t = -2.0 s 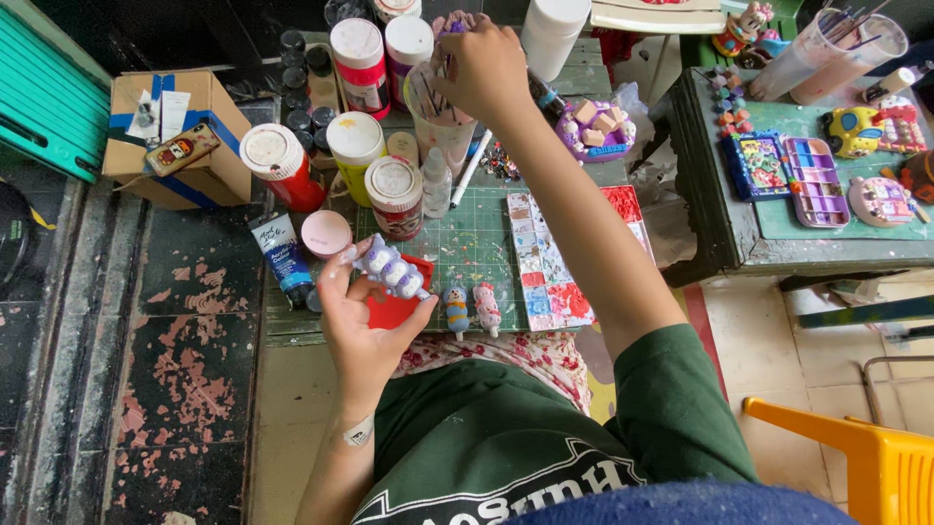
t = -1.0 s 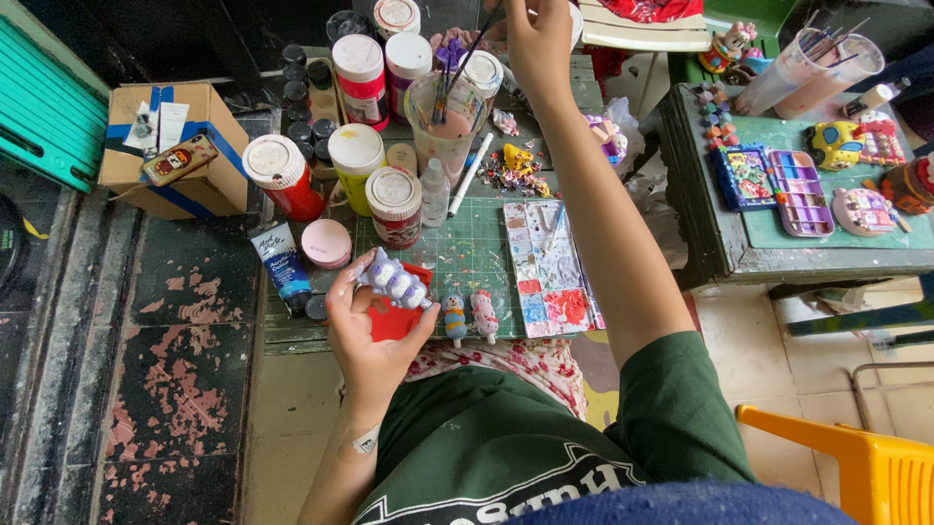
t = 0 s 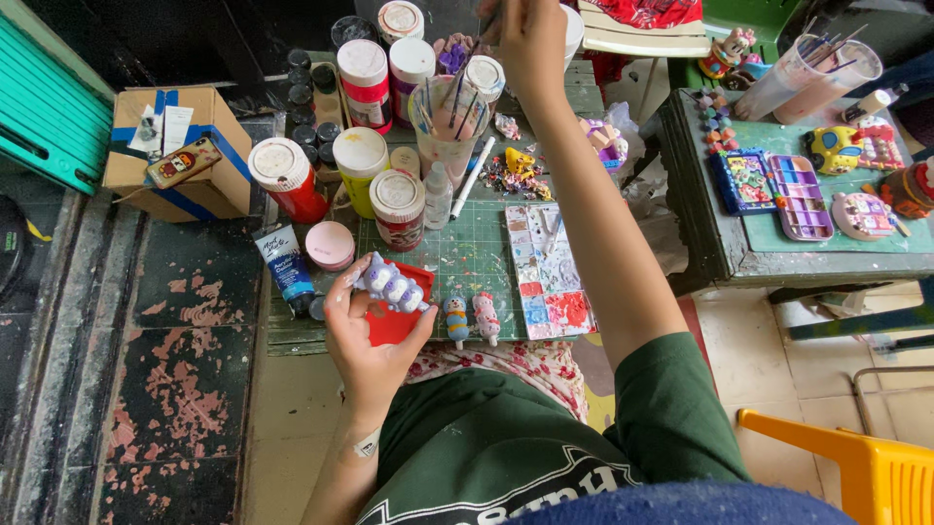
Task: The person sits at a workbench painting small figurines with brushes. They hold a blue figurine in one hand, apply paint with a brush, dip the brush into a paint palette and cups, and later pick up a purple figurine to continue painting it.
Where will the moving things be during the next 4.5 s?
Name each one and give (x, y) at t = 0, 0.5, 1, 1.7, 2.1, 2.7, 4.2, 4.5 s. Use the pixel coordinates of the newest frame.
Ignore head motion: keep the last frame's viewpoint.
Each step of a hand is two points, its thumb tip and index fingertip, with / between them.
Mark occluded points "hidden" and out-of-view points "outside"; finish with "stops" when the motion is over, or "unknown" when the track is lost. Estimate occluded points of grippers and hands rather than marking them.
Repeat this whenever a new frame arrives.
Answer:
blue-handled paintbrush: hidden hidden (482, 82) (520, 41) (483, 104) hidden hidden hidden
dark thin paintbrush: (463, 80) (456, 96) (456, 96) (456, 96) (456, 96) (454, 98) (490, 55) (478, 85)
left hand: (435, 309)/(360, 266) (439, 309)/(366, 267) (440, 307)/(368, 263) (440, 307)/(368, 264) (439, 308)/(369, 265) (437, 312)/(360, 271) (435, 313)/(349, 284) (435, 313)/(350, 286)
right hand: outside/(497, 1) (481, 66)/(492, 48) (511, 12)/(511, 18) outside (510, 41)/(499, 49) (461, 113)/(459, 108) (542, 18)/(532, 28) (512, 40)/(506, 42)

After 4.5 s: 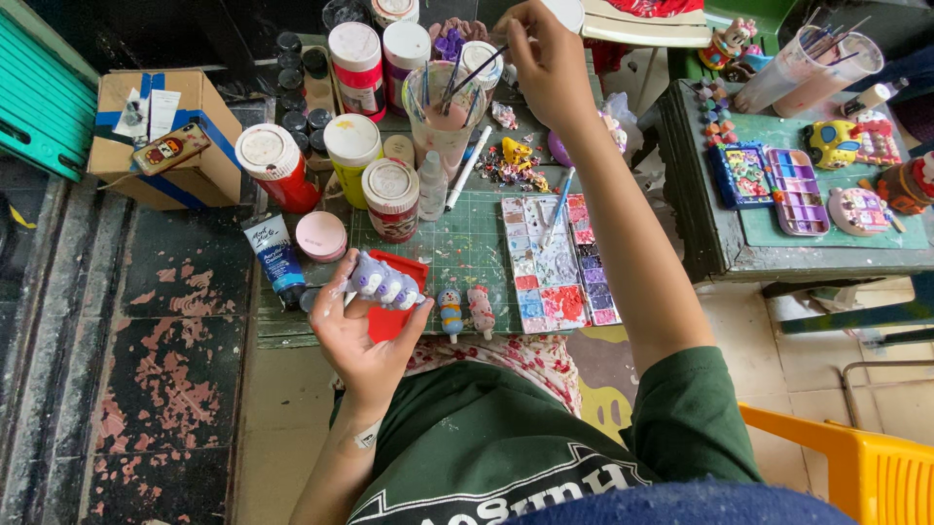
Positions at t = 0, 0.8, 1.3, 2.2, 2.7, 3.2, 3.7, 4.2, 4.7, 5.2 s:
purple and white figurine: (384, 283) (383, 284) (377, 285) (330, 286) (287, 305) (287, 306) (293, 304) (403, 306) (477, 319) (488, 331)
red-handled paintbrush: hidden (468, 117) (485, 77) (513, 76) (490, 187) (470, 278) (454, 355) (637, 329) (707, 321) (702, 318)
dark thin paintbrush: (476, 71) (456, 83) (456, 83) (456, 83) hidden hidden hidden hidden hidden hidden
left hand: (430, 306)/(342, 277) (429, 307)/(341, 278) (424, 307)/(334, 277) (385, 305)/(286, 283) (342, 317)/(234, 308) (345, 316)/(240, 310) (350, 316)/(247, 310) (437, 335)/(364, 294) (498, 359)/(448, 299) (508, 372)/(463, 311)
right hand: (511, 25)/(505, 27) (466, 131)/(464, 115) (535, 14)/(522, 18) (582, 52)/(547, 60) (436, 368)/(443, 364) (423, 378)/(435, 366) (435, 361)/(444, 352) (614, 330)/(598, 323) (670, 306)/(671, 308) (661, 298)/(662, 303)

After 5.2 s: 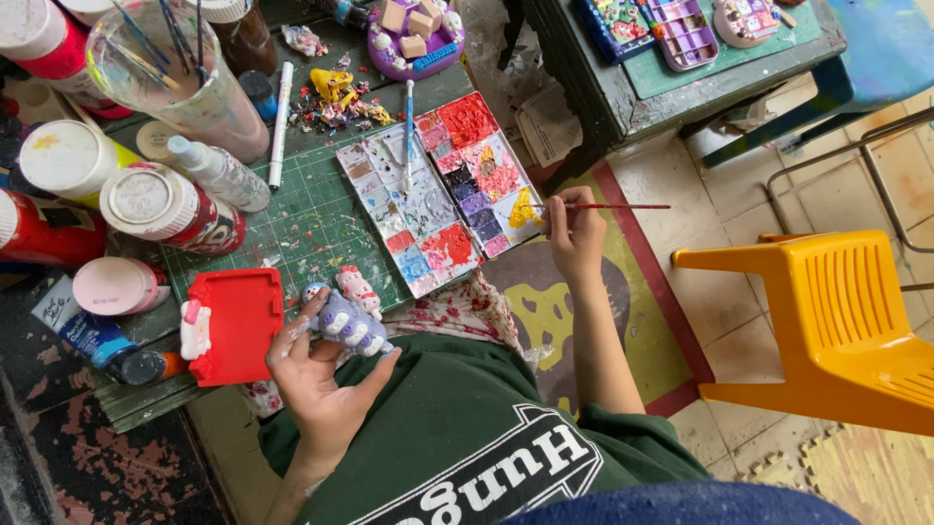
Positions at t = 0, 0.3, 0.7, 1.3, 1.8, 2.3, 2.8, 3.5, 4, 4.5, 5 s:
purple and white figurine: (349, 324) (351, 325) (344, 333) (338, 353) (347, 362) (347, 364) (348, 364) (235, 371) (156, 432) (218, 412) (220, 408)
red-handled paintbrush: (598, 206) (592, 209) (593, 220) (489, 311) (492, 326) (496, 333) (493, 334) (433, 309) (428, 307) (428, 311) (397, 347)
left hand: (393, 355)/(302, 316) (394, 356)/(303, 319) (390, 362)/(294, 331) (388, 375)/(295, 342) (391, 377)/(300, 366) (390, 375)/(299, 379) (391, 376)/(299, 376) (296, 374)/(183, 367) (225, 424)/(94, 454) (274, 409)/(153, 436) (274, 405)/(156, 431)
right hand: (552, 199)/(555, 204) (551, 201)/(554, 205) (554, 206)/(555, 209) (426, 337)/(443, 322) (416, 356)/(433, 342) (415, 358)/(431, 345) (417, 357)/(432, 345) (372, 327)/(374, 320) (376, 314)/(375, 305) (379, 316)/(378, 308) (352, 365)/(356, 350)

